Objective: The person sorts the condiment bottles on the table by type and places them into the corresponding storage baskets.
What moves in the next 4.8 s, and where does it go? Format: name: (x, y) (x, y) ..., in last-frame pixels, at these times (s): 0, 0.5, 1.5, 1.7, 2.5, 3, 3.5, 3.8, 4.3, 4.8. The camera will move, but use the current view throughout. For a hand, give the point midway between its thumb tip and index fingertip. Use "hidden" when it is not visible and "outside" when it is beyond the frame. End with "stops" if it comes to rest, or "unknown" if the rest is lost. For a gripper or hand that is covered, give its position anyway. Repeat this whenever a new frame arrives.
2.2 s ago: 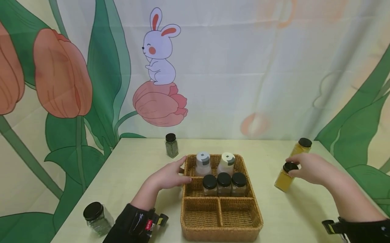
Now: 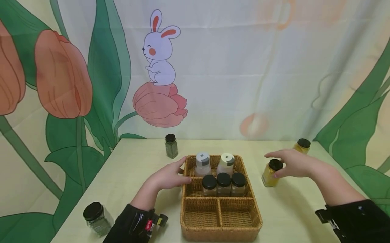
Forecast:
yellow spice jar with black lid: (272, 173) (272, 174) (273, 173) (274, 173) (274, 165) (271, 162) (258, 168) (249, 175) (239, 191) (235, 203)
right hand: (265, 164) (266, 166) (267, 166) (268, 165) (268, 157) (264, 154) (252, 160) (244, 167) (232, 182) (228, 196)

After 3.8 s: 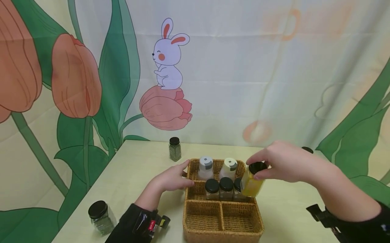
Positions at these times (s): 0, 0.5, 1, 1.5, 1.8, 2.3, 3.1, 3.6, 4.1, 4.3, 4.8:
yellow spice jar with black lid: (253, 180) (243, 194) (239, 206) (235, 212) (233, 214) stops
right hand: (248, 171) (237, 186) (232, 199) (230, 206) (230, 211) (228, 214) (227, 215) (223, 202) (238, 160) (247, 150) (269, 141)

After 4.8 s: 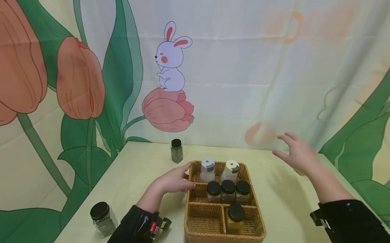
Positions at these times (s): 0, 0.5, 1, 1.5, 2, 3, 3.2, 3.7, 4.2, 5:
yellow spice jar with black lid: (300, 171) (300, 171) (304, 161) (299, 163) (296, 163) (292, 166) (292, 166) (292, 166) (291, 167) (289, 169)
right hand: (271, 143) (292, 150) (300, 155) (300, 157) (297, 156) (290, 159) (289, 158) (289, 154) (286, 157) (284, 158)

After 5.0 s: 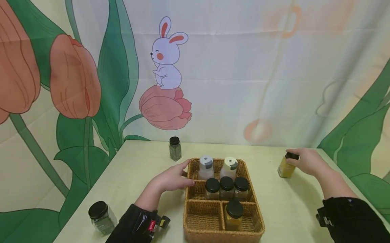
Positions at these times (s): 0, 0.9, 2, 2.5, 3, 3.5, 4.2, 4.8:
yellow spice jar with black lid: (288, 165) (290, 162) (275, 162) (264, 176) (258, 191) (257, 195) (256, 202) (254, 209)
right hand: (282, 154) (283, 150) (270, 150) (258, 166) (251, 179) (249, 183) (248, 193) (245, 200)

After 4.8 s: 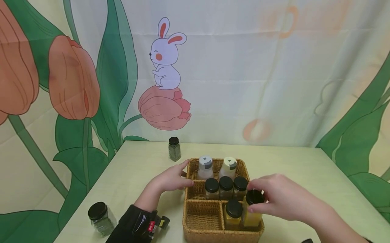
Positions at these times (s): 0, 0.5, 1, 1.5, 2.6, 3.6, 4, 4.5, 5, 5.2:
yellow spice jar with black lid: (253, 209) (251, 212) (250, 214) stops
right hand: (244, 199) (243, 203) (241, 207) (240, 209) (244, 156) (240, 172) (240, 176) stops

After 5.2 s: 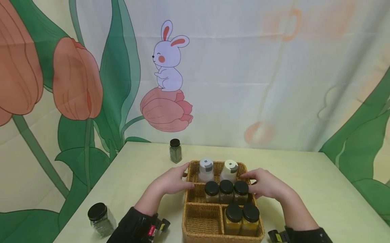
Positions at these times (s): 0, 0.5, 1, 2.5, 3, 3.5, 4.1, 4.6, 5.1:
left hand: (193, 170) (190, 165) (183, 155) (182, 135) (181, 138) (180, 142) (179, 145) stops

